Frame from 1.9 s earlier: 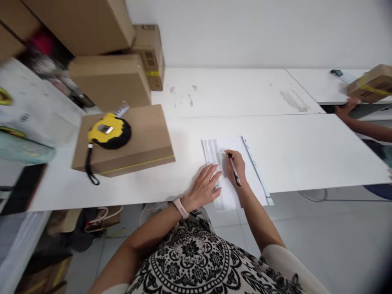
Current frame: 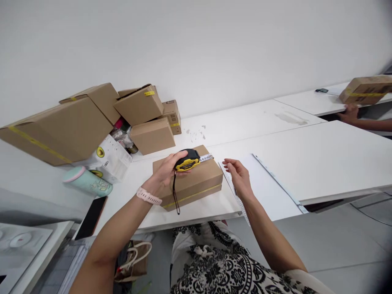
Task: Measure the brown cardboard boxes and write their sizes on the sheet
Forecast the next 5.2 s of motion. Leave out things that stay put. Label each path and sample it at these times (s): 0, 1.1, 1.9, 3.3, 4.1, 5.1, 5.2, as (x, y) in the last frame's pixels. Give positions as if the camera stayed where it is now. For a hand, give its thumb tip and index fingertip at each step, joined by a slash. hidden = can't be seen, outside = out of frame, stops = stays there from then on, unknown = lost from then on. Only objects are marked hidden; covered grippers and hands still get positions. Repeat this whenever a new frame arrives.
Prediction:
yellow and black tape measure: (187, 160) (155, 175) (112, 194) (110, 188) (167, 250) (224, 252) (224, 253)
left hand: (187, 151)/(189, 155) (152, 167)/(157, 169) (103, 186)/(113, 189) (103, 182)/(110, 184) (157, 267)/(177, 233) (229, 267)/(226, 236) (230, 268)/(227, 237)
right hand: (228, 162)/(224, 160) (200, 157)/(195, 155) (201, 152)/(194, 155) (195, 160)/(192, 157) (193, 133)/(191, 136) (182, 151)/(187, 153) (182, 151)/(187, 154)

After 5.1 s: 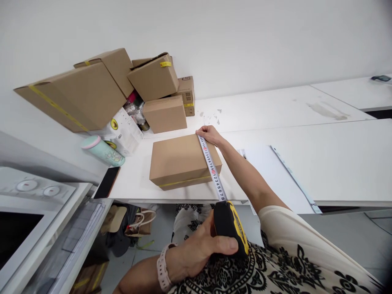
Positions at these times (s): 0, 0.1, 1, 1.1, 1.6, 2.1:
yellow and black tape measure: (230, 233) (231, 233) (170, 219) (143, 210) (137, 179) (185, 217)
brown cardboard box with yellow tape stripe: (185, 162) (185, 162) (185, 162) (185, 162) (193, 164) (188, 145)
left hand: (240, 248)/(236, 219) (241, 248)/(236, 220) (179, 245)/(174, 193) (158, 220)/(146, 187) (134, 189)/(134, 163) (174, 226)/(190, 201)
right hand: (195, 132)/(200, 135) (195, 132)/(200, 135) (232, 120)/(222, 124) (234, 139)/(225, 142) (222, 157)/(228, 137) (214, 127)/(214, 118)

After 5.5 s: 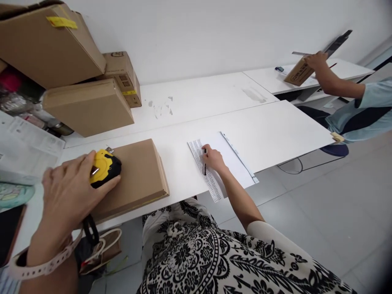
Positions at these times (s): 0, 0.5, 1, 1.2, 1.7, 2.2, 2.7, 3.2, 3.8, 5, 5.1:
black and clear pen: (205, 163) (223, 149) (223, 150) (224, 152) (226, 156) (226, 155) (225, 155) (224, 155) (226, 154) stops
left hand: (117, 175)/(104, 150) (218, 246)/(232, 212) (259, 203)/(273, 186) (231, 189)/(237, 182) (221, 192)/(212, 170) (224, 187)/(213, 170) stops
right hand: (205, 155)/(202, 151) (218, 141)/(217, 147) (211, 146)/(211, 151) (209, 150)/(210, 152) (211, 155)/(212, 156) (211, 158)/(216, 160) stops

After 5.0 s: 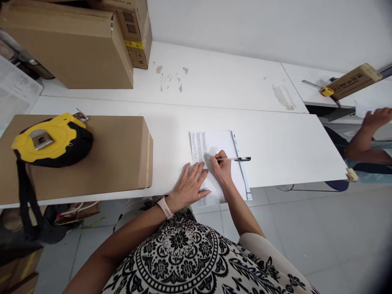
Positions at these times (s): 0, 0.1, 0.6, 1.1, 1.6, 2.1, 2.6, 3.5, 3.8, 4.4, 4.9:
yellow and black tape measure: (53, 140) (53, 140) (53, 140) (53, 140) (53, 140) (53, 140) (53, 140) (55, 142) outside (86, 196) outside
brown cardboard box with yellow tape stripe: (76, 158) (76, 158) (76, 158) (76, 158) (76, 158) (76, 158) (76, 158) (89, 157) (117, 154) stops
black and clear pen: (231, 158) (230, 159) (229, 159) (230, 158) (231, 158) (230, 158) (226, 163) (192, 162) stops
right hand: (211, 157)/(216, 161) (211, 157)/(216, 161) (211, 157)/(216, 161) (211, 157)/(216, 161) (212, 158)/(217, 161) (212, 157)/(217, 161) (215, 152)/(215, 150) (111, 199)/(93, 186) (139, 184)/(132, 175) (132, 176)/(153, 187) (162, 132)/(172, 147)

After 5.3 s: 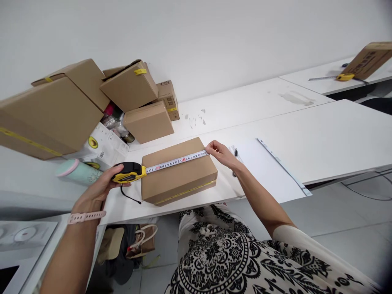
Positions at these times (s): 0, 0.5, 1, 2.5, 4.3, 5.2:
yellow and black tape measure: (128, 172) (126, 175) (116, 178) (222, 230) (135, 236) (166, 219)
brown cardboard box with yellow tape stripe: (179, 171) (179, 171) (179, 171) (179, 171) (179, 171) (176, 157)
left hand: (124, 165)/(130, 168) (122, 169)/(129, 171) (112, 170)/(118, 174) (217, 229)/(225, 216) (132, 240)/(128, 206) (146, 223)/(157, 190)
right hand: (205, 147)/(209, 151) (201, 151)/(197, 152) (200, 152)/(196, 153) (189, 134)/(188, 137) (217, 152)/(214, 155) (200, 138)/(200, 130)

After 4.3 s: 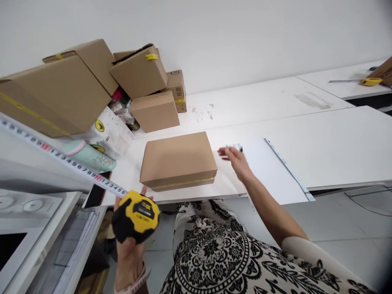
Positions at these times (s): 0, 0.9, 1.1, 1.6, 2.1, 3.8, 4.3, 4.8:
yellow and black tape measure: (136, 217) (167, 203) (200, 211) (212, 207) (218, 209) (131, 190) (134, 156) (157, 132)
brown cardboard box with yellow tape stripe: (178, 161) (182, 146) (179, 147) (179, 147) (179, 147) (179, 147) (172, 151) (177, 144)
black and clear pen: (241, 151) (241, 151) (241, 151) (241, 151) (241, 151) (241, 151) (241, 151) (240, 159)
left hand: (133, 219)/(130, 189) (149, 204)/(161, 175) (187, 204)/(197, 183) (208, 199)/(216, 189) (214, 202)/(214, 184) (149, 190)/(148, 175) (149, 150)/(140, 140) (166, 133)/(155, 128)
right hand: (223, 146)/(219, 149) (207, 130)/(208, 122) (211, 117)/(208, 115) (193, 116)/(194, 120) (192, 120)/(195, 122) (211, 164)/(214, 149) (202, 139)/(205, 132) (235, 150)/(241, 152)

